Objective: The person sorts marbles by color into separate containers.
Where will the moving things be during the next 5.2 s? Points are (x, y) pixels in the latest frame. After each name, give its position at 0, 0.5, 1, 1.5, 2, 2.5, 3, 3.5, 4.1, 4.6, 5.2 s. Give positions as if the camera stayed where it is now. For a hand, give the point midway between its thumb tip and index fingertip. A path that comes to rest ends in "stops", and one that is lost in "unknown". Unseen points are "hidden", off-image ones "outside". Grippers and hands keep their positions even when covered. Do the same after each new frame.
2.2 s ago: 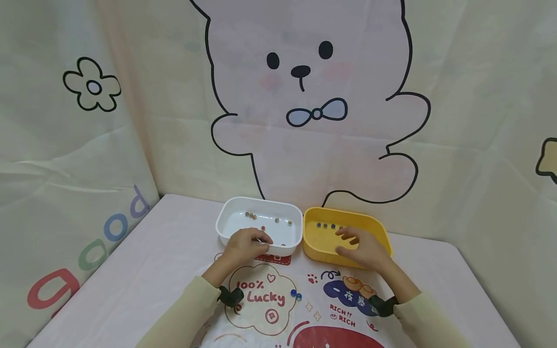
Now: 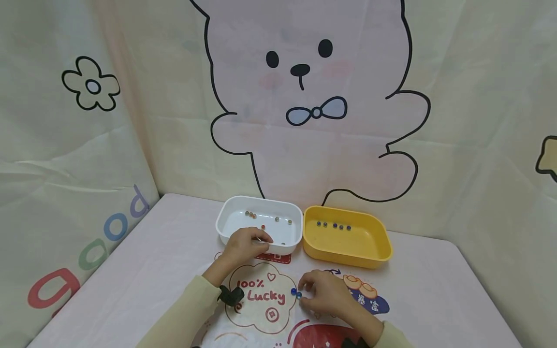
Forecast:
clear marble with blue swirl: (298, 295) (299, 295) (299, 295) (298, 295) (301, 287) (309, 269) (319, 248) (330, 235) (335, 233) (339, 235) (340, 241)
right hand: (303, 299) (302, 299) (301, 300) (301, 300) (304, 292) (312, 274) (323, 254) (334, 240) (340, 236) (344, 238) (344, 242)

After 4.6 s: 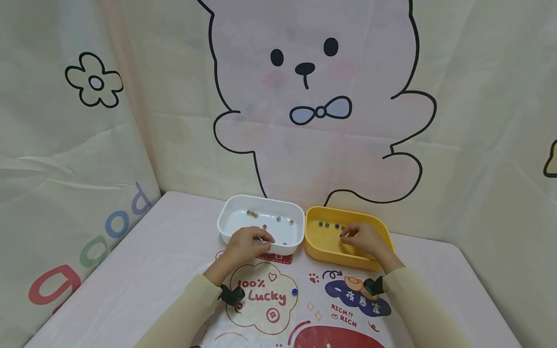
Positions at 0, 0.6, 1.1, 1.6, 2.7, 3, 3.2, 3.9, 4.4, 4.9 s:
right hand: (346, 239) (347, 243) (346, 244) (347, 237) (332, 247) (322, 255) (315, 263) (298, 293) stops

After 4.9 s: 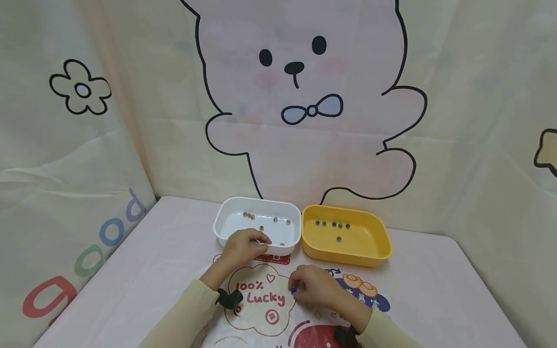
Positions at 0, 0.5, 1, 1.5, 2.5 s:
dark blue marble: (293, 290) (304, 268) (336, 233) (350, 230) (349, 237)
right hand: (295, 296) (307, 272) (339, 239) (353, 235) (353, 240)

